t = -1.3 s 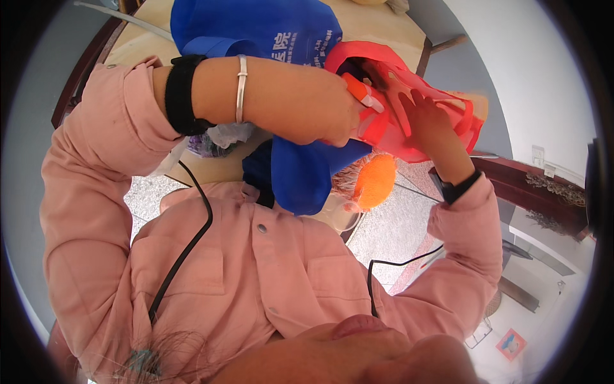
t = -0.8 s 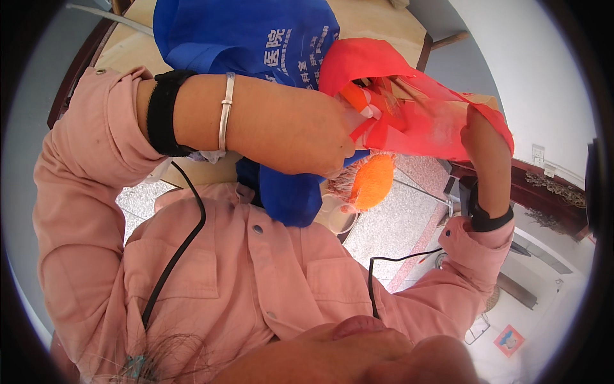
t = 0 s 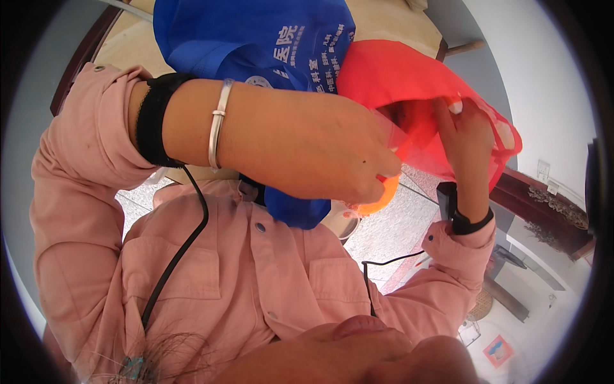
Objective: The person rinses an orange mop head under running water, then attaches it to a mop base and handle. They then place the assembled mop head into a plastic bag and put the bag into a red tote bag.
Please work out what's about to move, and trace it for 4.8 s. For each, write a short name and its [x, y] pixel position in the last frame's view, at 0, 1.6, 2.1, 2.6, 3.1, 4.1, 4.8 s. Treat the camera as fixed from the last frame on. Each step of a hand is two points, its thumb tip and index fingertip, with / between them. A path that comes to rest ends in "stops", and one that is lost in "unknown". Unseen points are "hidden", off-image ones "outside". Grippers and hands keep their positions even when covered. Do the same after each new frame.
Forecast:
red tote bag: [424, 103] [440, 128] [425, 105] [420, 113] stops
small orange tube with white end: [453, 103] [481, 126] [392, 59] [392, 59] [392, 59] hidden hidden
clear plastic bag with blue-green yarn: hidden [445, 94] [303, 68] [81, 118] [132, 142] [146, 104] [112, 148]
dark blue cloth bundle: [252, 184] [252, 184] [252, 184] [252, 184] [267, 171] [244, 246] [114, 124]
left hand: [338, 189]/[346, 180] [453, 89]/[445, 73] unknown
right hand: [434, 98]/[447, 105] [468, 137]/[478, 149] [435, 78]/[443, 62] [407, 198]/[400, 173] [278, 186]/[286, 140] [262, 244]/[244, 197] [129, 98]/[122, 115]

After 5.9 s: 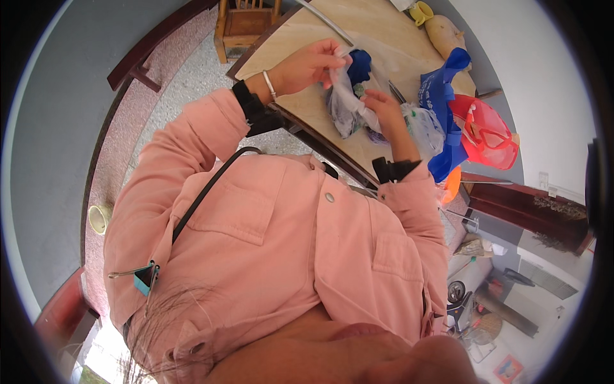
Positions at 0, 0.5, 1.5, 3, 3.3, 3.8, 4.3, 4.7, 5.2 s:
clear plastic bag with blue-green yarn: [348, 104] [349, 96] [364, 112] [353, 102] [351, 104] [353, 102] [344, 101] [341, 109] [340, 111]
dark blue cloth bundle: [358, 69] [337, 75] [353, 118] [344, 101] [342, 104] [342, 104] [333, 102] [340, 114] [337, 115]
left hand: [344, 62]/[339, 61] [371, 57]/[378, 20] [375, 98]/[389, 94] [364, 80]/[367, 75] [355, 83]/[363, 78] [360, 84]/[365, 81] [323, 61]/[312, 68] [350, 98]/[357, 90] [356, 88]/[347, 89]
right hand: [362, 95]/[363, 88] [369, 157]/[361, 138] [396, 43]/[381, 31] [390, 88]/[397, 87] [379, 105]/[381, 103] [396, 82]/[399, 80] [389, 123]/[391, 122] [361, 73]/[364, 71] [360, 97]/[366, 90]

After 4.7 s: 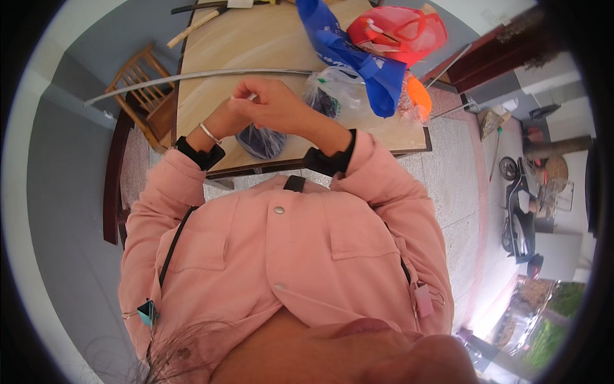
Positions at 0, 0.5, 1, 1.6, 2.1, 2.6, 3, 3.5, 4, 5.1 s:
clear plastic bag with blue-green yarn: [261, 136] [264, 136] [262, 132] [261, 134] [262, 139] [263, 139] [268, 133] [322, 122] [372, 142] [464, 26]
dark blue cloth bundle: [261, 142] [263, 142] [260, 139] [259, 143] [263, 145] [264, 146] [266, 141] [320, 132] [359, 148] [442, 25]
knotted plastic bag with purple yarn: [332, 95] [332, 95] [332, 95] [332, 95] [332, 95] [332, 95] [332, 95] [335, 85] [393, 123] [401, 17]
left hand: [264, 118]/[264, 108] [258, 110]/[254, 116] [256, 105]/[255, 109] [259, 108]/[260, 108] [257, 114]/[264, 101] [254, 116]/[259, 110] [258, 119]/[260, 116] [250, 105]/[255, 99] [336, 32]/[341, 30] outside
right hand: [240, 103]/[244, 97] [269, 111]/[268, 102] [279, 102]/[281, 103] [263, 131]/[265, 132] [265, 111]/[257, 102] [275, 113]/[277, 110] [277, 124]/[280, 100] [316, 123]/[321, 101] [370, 137]/[375, 124] [455, 5]/outside

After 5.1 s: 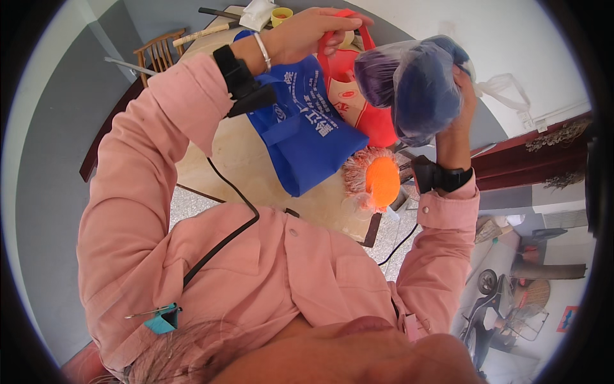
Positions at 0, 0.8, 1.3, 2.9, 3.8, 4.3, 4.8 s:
red tote bag: [353, 91] [347, 85] [342, 79] [389, 70] [376, 92] [357, 72] [359, 56]
clear plastic bag with blue-green yarn: [429, 91] [401, 27] [354, 59] hidden [306, 44] stops
dark blue cloth bundle: [425, 96] [476, 102] [377, 80] hidden hidden hidden hidden
knotted plastic bag with purple yarn: [380, 77] [412, 82] hidden hidden hidden hidden hidden
left hand: [354, 35]/[365, 26] [301, 137]/[306, 137] [302, 126]/[305, 125] outside [308, 37]/[326, 25] [265, 87]/[281, 78] [249, 135]/[265, 123]
right hand: [453, 69]/[440, 58] [477, 67]/[468, 63] [388, 74]/[390, 62] [456, 55]/[455, 63] [400, 103]/[401, 99] [407, 64]/[412, 61] [318, 126]/[336, 101]

